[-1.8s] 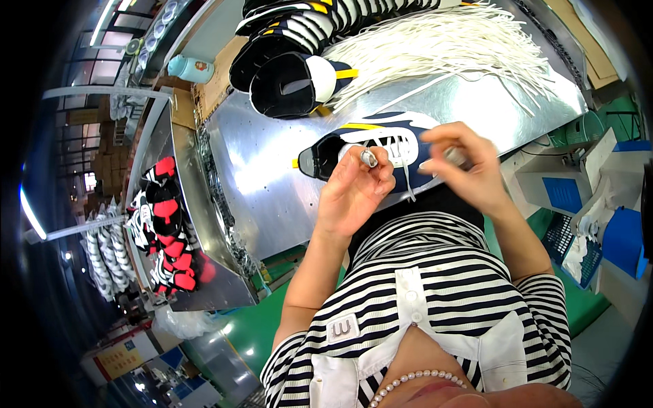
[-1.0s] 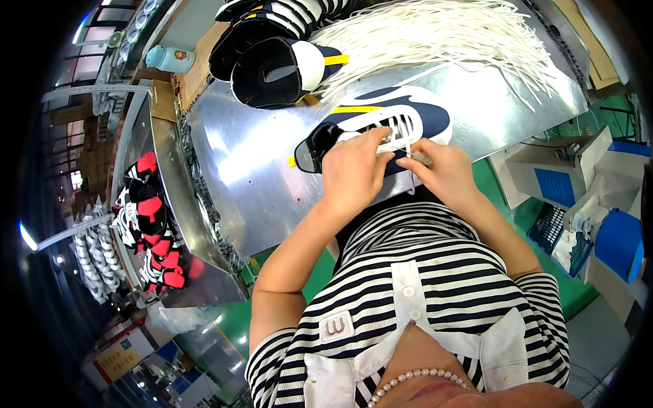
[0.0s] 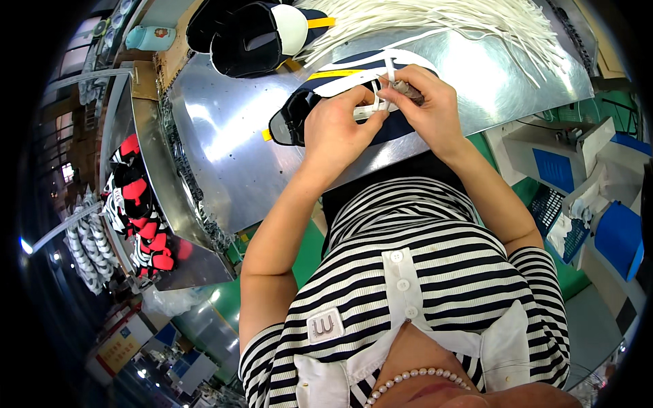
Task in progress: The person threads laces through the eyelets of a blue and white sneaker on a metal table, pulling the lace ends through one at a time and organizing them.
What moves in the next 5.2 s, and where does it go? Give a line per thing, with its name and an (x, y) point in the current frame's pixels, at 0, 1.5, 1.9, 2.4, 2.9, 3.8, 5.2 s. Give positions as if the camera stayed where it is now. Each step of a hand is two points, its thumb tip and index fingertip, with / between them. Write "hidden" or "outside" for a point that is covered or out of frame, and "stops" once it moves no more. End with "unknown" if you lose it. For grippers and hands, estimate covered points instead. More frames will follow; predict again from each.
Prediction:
navy and white sneaker: (352, 100) (344, 108) (340, 112) (328, 123) (330, 120) (346, 106) (343, 109)
lacing hook tool: (406, 90) (388, 96) (410, 73) (378, 86) (389, 105) (396, 77) (393, 128)
white shoelace: (382, 92) (374, 126) (372, 113) (365, 120) (365, 123) (369, 101) (363, 105)
left hand: (386, 115)/(371, 104) (372, 134)/(367, 131) (370, 134)/(355, 100) (363, 107)/(331, 88) (360, 115)/(334, 90) (354, 101)/(318, 77) (348, 136)/(340, 124)
right hand: (386, 93)/(391, 79) (374, 104)/(370, 91) (391, 73)/(385, 62) (360, 94)/(360, 86) (379, 112)/(382, 101) (386, 83)/(388, 72) (370, 134)/(376, 128)

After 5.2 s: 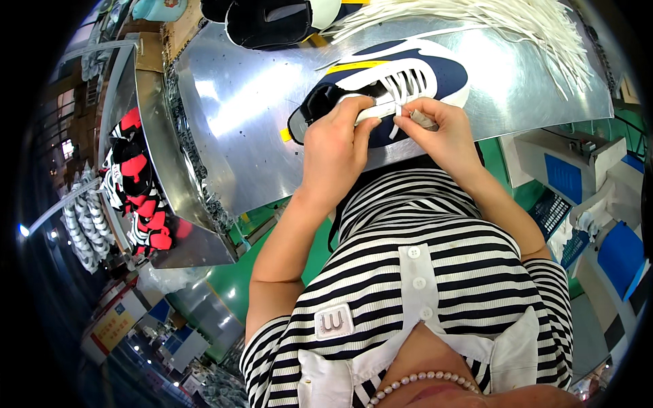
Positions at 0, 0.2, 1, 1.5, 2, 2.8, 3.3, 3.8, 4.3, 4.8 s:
navy and white sneaker: (380, 94) (374, 95) (379, 87) (383, 107) (377, 108) (344, 139) (173, 92) stops
navy and white sneaker: (286, 20) (286, 20) (286, 20) (286, 20) (286, 20) (286, 20) (286, 20) (269, 18) (316, 95) (318, 88)
lacing hook tool: (422, 119) (425, 100) (437, 77) (444, 63) (418, 82) (407, 81) (360, 79) (433, 127) (400, 69) (377, 57)
white shoelace: (400, 92) (397, 88) (399, 83) (415, 105) (400, 105) (378, 125) (174, 96) (178, 91) stops
white shoelace: (418, 36) (418, 36) (418, 36) (418, 36) (418, 36) (418, 36) (356, 65) (297, 192) (387, 143) (398, 138)
left hand: (376, 123)/(369, 109) (385, 123)/(372, 107) (396, 126)/(392, 107) (387, 151)/(377, 136) (383, 102)/(373, 99) (315, 168)/(321, 141) (203, 53)/(184, 60) (277, 22)/(275, 18) (242, 140)/(227, 129) (315, 51)/(355, 70)
right hand: (398, 123)/(403, 117) (399, 106)/(402, 105) (401, 113)/(410, 114) (426, 66)/(430, 53) (410, 89)/(412, 82) (388, 87)/(386, 82) (365, 83)/(364, 79) (408, 150)/(404, 137) (380, 70)/(381, 76) (355, 58)/(355, 61)

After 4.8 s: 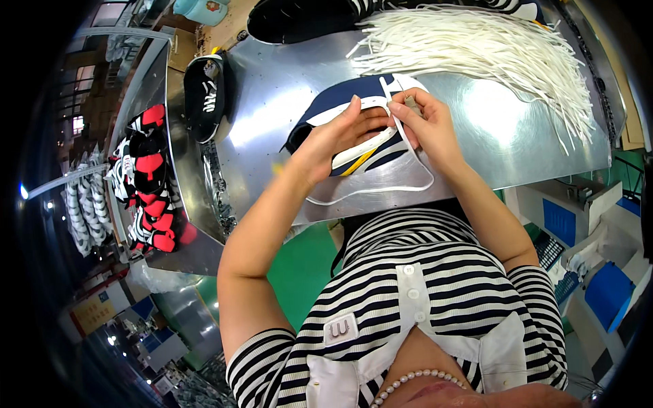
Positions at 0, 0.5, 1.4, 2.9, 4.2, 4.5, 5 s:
navy and white sneaker: (352, 124) (353, 135) (356, 148) (359, 130) (368, 135) (366, 134) (359, 119)
lacing hook tool: (412, 107) (416, 143) hidden (437, 129) (415, 142) (413, 151) (448, 116)
white shoelace: (420, 184) (414, 182) (404, 182) (417, 162) (403, 116) (412, 118) (405, 164)
left hand: (359, 93)/(387, 114) (379, 131)/(388, 129) (387, 143)/(387, 137) (377, 154)/(374, 139) (397, 148)/(394, 138) (387, 153)/(395, 140) (370, 143)/(367, 136)
right hand: (393, 105)/(391, 107) (395, 146)/(395, 150) (404, 134)/(405, 120) (409, 140)/(407, 134) (415, 144)/(422, 133) (414, 160)/(422, 145) (431, 143)/(436, 102)

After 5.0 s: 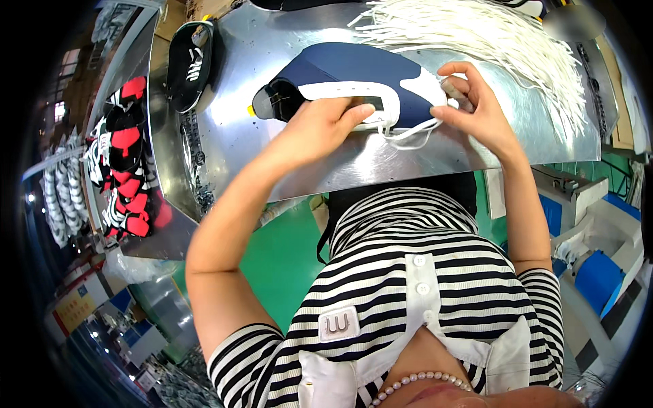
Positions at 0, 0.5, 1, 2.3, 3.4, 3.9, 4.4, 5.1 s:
navy and white sneaker: (355, 90) (364, 93) (401, 94) (379, 100) (388, 104) (379, 105) (381, 113) (393, 112)
lacing hook tool: (452, 90) (453, 92) (502, 104) (429, 95) hidden (413, 73) (415, 99) (417, 141)
white shoelace: (406, 135) (410, 145) (280, 84) (422, 130) (413, 137) (416, 131) (397, 98) (410, 120)
left hand: (369, 111)/(363, 106) (378, 97)/(380, 100) (172, 98)/(172, 94) (405, 87)/(401, 90) (410, 112)/(412, 106) (403, 107)/(395, 96) (323, 129)/(316, 124) (398, 142)/(389, 132)
right hand: (434, 114)/(439, 76) (426, 104)/(434, 81) (482, 112)/(478, 86) (412, 97)/(421, 77) (417, 105)/(422, 88) (414, 79)/(414, 71) (413, 74)/(418, 64) (420, 147)/(414, 133)

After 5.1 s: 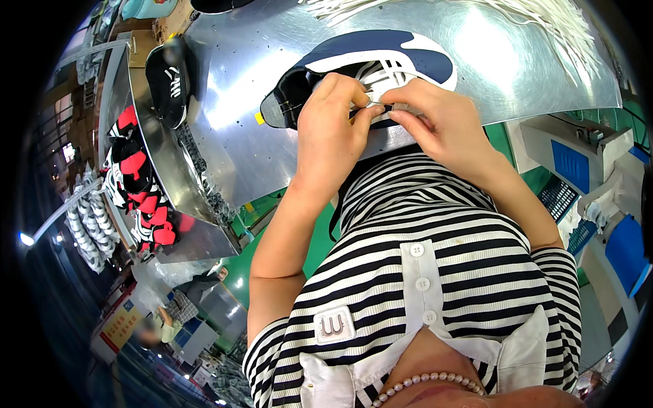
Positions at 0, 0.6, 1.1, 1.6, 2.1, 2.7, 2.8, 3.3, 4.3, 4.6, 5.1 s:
navy and white sneaker: (359, 80) (359, 76) (362, 80) (366, 85) (365, 95) (376, 98) (378, 98) (355, 107) (371, 88) (371, 82) (371, 78)
lacing hook tool: (393, 106) (407, 101) (394, 92) (409, 94) (407, 94) outside (417, 41) (408, 71) (410, 81) (409, 75) (437, 54)
white shoelace: (382, 84) (382, 73) (381, 75) (385, 96) (391, 117) (414, 82) (402, 96) (392, 111) (406, 100) (392, 92) (394, 74)
left hand: (376, 110)/(361, 102) (372, 101)/(354, 85) (380, 110)/(378, 97) (385, 123)/(376, 113) (383, 132)/(380, 126) (384, 137)/(375, 122) (387, 137)/(364, 96) (371, 100)/(345, 74) (388, 99)/(374, 58) (371, 86)/(356, 53) (373, 107)/(344, 61)
right hand: (397, 112)/(387, 98) (403, 106)/(405, 95) (394, 101)/(403, 89) (401, 107)/(398, 95) (387, 105)/(392, 99) (424, 11)/outside (395, 50)/(389, 39) (387, 81)/(386, 62) (412, 94)/(412, 75) (422, 85)/(417, 60) (431, 60)/(430, 47)

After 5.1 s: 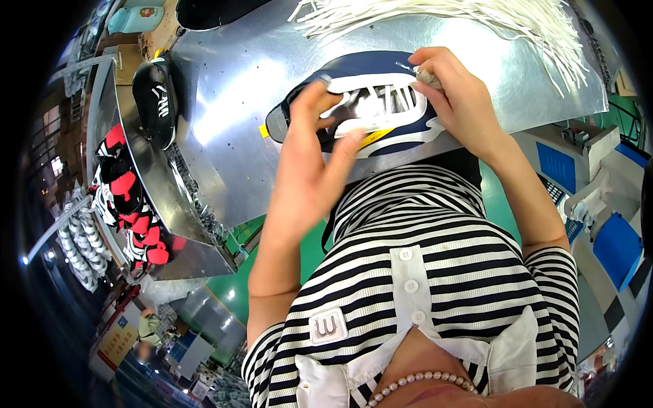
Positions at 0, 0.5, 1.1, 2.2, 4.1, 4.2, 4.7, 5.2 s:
navy and white sneaker: (362, 104) (324, 74) (348, 88) (355, 89) (368, 104) (359, 105) (333, 113) (333, 114)
lacing hook tool: (426, 76) (455, 146) (426, 115) (425, 120) hidden (455, 40) (381, 78) (400, 102)
white shoelace: (386, 101) (364, 84) (394, 86) (401, 72) (400, 113) (394, 94) (372, 109) (372, 116)
left hand: (366, 135)/(335, 89) (350, 91)/(334, 82) (380, 115)/(371, 96) (381, 110)/(361, 99) (371, 137)/(375, 127) (372, 137)/(374, 117) (362, 99)/(326, 79) (361, 107)/(336, 85)
right hand: (421, 83)/(420, 69) (433, 153)/(431, 139) (399, 134)/(399, 132) (414, 117)/(422, 104) outside (433, 34)/(431, 22) (359, 88)/(355, 79) (387, 105)/(390, 94)

